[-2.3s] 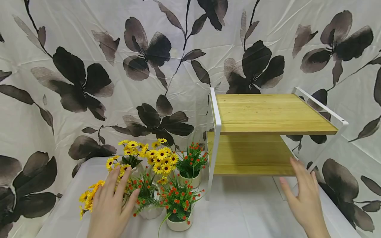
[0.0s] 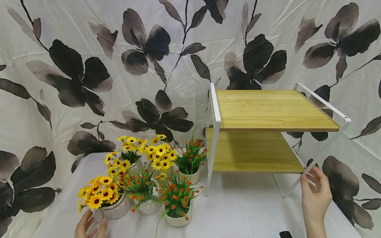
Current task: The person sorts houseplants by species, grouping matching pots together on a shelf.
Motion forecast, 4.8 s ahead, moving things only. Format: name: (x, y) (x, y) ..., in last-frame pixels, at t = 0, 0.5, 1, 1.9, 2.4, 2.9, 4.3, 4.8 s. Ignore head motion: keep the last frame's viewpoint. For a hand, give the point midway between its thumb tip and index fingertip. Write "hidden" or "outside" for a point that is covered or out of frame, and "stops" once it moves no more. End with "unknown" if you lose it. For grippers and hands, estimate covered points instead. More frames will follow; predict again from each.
orange-yellow sunflowers in white pot with twine: (105, 198) (105, 198) (106, 197) (106, 197) (105, 197) (102, 198) (84, 200) (76, 195)
left hand: (90, 213) (97, 205) (102, 202) (105, 198) (106, 197) (107, 200) (89, 196) (81, 192)

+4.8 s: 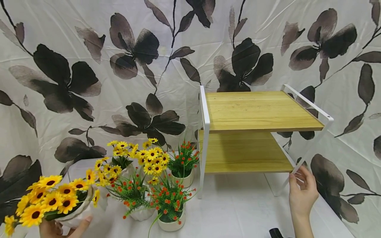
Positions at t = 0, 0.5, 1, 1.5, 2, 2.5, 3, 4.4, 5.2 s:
orange-yellow sunflowers in white pot with twine: (63, 204) (63, 194) (77, 179) (98, 164) (118, 150) (139, 135) (161, 122) (214, 84) (266, 79)
left hand: (70, 201) (70, 193) (82, 182) (104, 172) (121, 161) (138, 145) (158, 135) (202, 96) (251, 91)

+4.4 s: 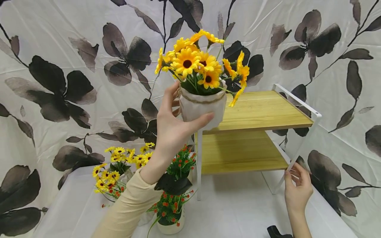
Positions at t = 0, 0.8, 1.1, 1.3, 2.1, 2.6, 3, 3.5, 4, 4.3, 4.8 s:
orange-yellow sunflowers in white pot with twine: (202, 86) (252, 79) (266, 79) (274, 77) (285, 80) stops
left hand: (192, 98) (239, 91) (252, 91) (260, 89) (272, 89) (272, 86) (273, 86) (274, 87) (273, 88) (272, 88) (269, 90)

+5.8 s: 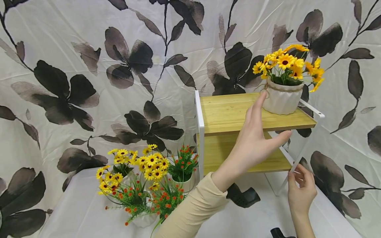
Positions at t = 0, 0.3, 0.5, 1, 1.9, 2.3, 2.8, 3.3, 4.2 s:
left hand: (271, 111) (262, 127) (253, 138) (224, 159) (154, 191) (133, 198) (112, 202) (97, 199) (95, 189)

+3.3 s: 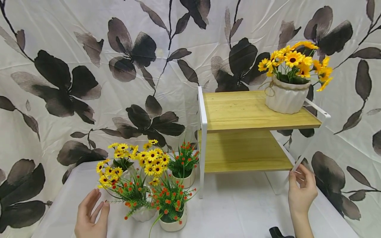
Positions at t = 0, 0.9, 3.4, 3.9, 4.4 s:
yellow sunflowers in white pot: (118, 169) (118, 169) hidden (113, 170) (101, 167)
left hand: (96, 193) (94, 183) unknown

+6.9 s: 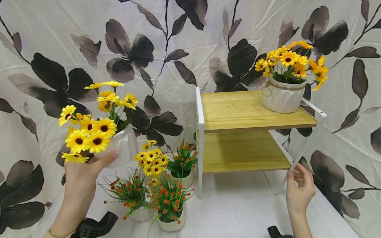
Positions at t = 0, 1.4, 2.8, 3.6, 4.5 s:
yellow sunflowers in white pot: (106, 128) (157, 90) (232, 73) (251, 71) (254, 73)
left hand: (102, 140) (155, 110) (220, 87) (238, 85) (242, 85)

